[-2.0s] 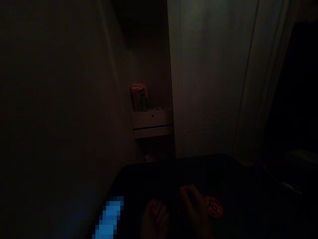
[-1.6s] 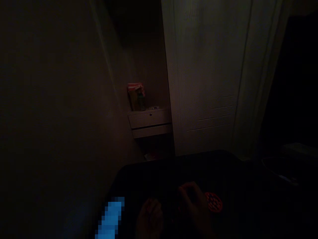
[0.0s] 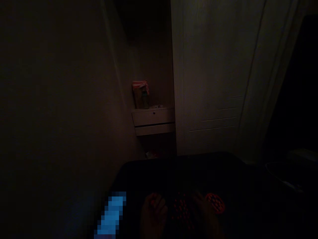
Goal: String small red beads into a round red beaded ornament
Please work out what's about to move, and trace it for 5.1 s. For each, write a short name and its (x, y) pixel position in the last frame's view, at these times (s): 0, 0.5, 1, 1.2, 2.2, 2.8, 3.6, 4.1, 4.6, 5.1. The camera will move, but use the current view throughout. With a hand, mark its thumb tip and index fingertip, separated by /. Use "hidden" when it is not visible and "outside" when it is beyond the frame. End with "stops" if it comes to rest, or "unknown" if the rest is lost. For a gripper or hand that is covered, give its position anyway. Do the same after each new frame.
small red beadwork piece on thread: (153, 200) (153, 201) (154, 196) (154, 196) stops
left hand: (156, 192)/(152, 203) (156, 192)/(152, 202) (154, 190)/(153, 200) (154, 191)/(153, 198) (156, 191)/(155, 198) (153, 187)/(153, 202) (155, 190)/(154, 201) (152, 187)/(153, 203) (153, 189)/(154, 203) (154, 189)/(158, 199)
right hand: (191, 201)/(183, 200) (192, 204)/(182, 197) (188, 201)/(181, 197) (188, 201)/(181, 197) (186, 202)/(180, 197) (188, 201)/(182, 197) (190, 202)/(182, 198) (189, 202)/(182, 198) (187, 201)/(182, 198) (158, 198)/(154, 199)

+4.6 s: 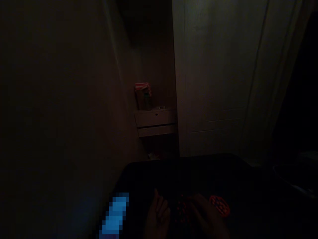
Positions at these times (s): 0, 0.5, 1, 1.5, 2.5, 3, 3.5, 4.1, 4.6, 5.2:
small red beadwork piece on thread: (158, 196) (157, 195) (160, 196) (156, 203) (157, 199) (159, 200) (161, 200) (170, 198) (172, 200) (174, 203)
left hand: (156, 191)/(156, 204) (156, 190)/(161, 201) (160, 191)/(159, 204) (158, 192)/(156, 204) (159, 192)/(157, 205) (160, 193)/(159, 199) (158, 192)/(161, 188) (176, 199)/(173, 192) (167, 206)/(163, 201) (172, 198)/(175, 202)
right hand: (191, 204)/(185, 201) (161, 200)/(156, 201) (166, 200)/(163, 203) (185, 194)/(182, 196) (184, 197)/(180, 202) (186, 191)/(181, 191) (176, 201)/(171, 198) (177, 202)/(170, 199) (175, 205)/(169, 200) (176, 205)/(174, 209)

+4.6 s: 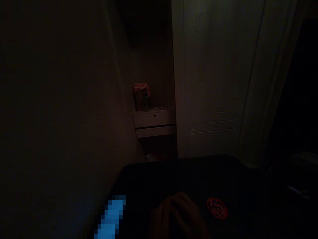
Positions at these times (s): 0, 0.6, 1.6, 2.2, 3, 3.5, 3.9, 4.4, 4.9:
small red beadwork piece on thread: (169, 203) (171, 206) (173, 209) (172, 208) (172, 206) (172, 205) (172, 205) (175, 203) (175, 203)
left hand: (164, 209)/(161, 204) (169, 201)/(172, 204) (171, 204)/(171, 213) (170, 201)/(170, 214) (173, 197)/(172, 215) (173, 196)/(172, 215) (174, 197)/(172, 217) (175, 199)/(173, 211) (174, 199)/(173, 210)
right hand: (173, 208)/(167, 202) (174, 208)/(172, 212) (178, 207)/(172, 210) (178, 203)/(174, 207) (179, 199)/(177, 201) (179, 199)/(177, 201) (180, 198)/(177, 201) (179, 199)/(176, 203) (177, 200)/(174, 207)

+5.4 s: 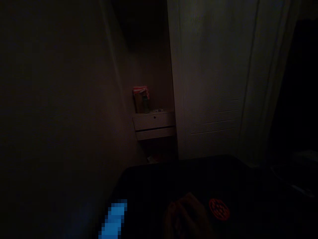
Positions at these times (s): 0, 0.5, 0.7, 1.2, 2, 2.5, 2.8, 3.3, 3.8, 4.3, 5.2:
left hand: (175, 201)/(174, 212) (174, 203)/(172, 219) (175, 201)/(172, 218) (175, 202)/(175, 217) (178, 203)/(173, 215) (177, 205)/(172, 210) (180, 204)/(174, 209) (177, 204)/(176, 218) (176, 199)/(175, 215) (177, 202)/(173, 205) (176, 200)/(174, 214)
right hand: (178, 203)/(176, 208) (182, 199)/(177, 203) (181, 203)/(178, 206) (181, 202)/(178, 204) (182, 202)/(177, 204) (181, 202)/(179, 205) (181, 203)/(177, 203) (184, 202)/(181, 197) (183, 200)/(179, 203) stops

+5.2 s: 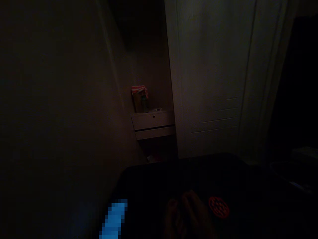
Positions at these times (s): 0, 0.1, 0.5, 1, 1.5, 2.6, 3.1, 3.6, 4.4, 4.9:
right hand: (184, 201)/(181, 200) (183, 202)/(181, 201) (184, 197)/(181, 203) (184, 201)/(179, 198) (183, 198)/(181, 204) (187, 198)/(179, 204) (192, 207)/(189, 211) (198, 200)/(195, 193) (197, 214)/(189, 213) (199, 213)/(189, 208)

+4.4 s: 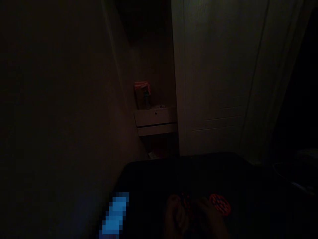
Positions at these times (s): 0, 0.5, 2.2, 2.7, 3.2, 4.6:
small red beadwork piece on thread: (174, 199) (174, 199) (177, 199) (168, 199) (169, 200) (164, 200)
left hand: (178, 195)/(177, 202) (177, 195)/(176, 203) (183, 201)/(182, 204) (171, 194)/(170, 207) (172, 195)/(172, 208) (166, 193)/(165, 206)
right hand: (197, 210)/(189, 208) (199, 209)/(189, 203) (189, 209)/(186, 206) (200, 214)/(196, 202) (197, 202)/(195, 198) (192, 202)/(190, 202)

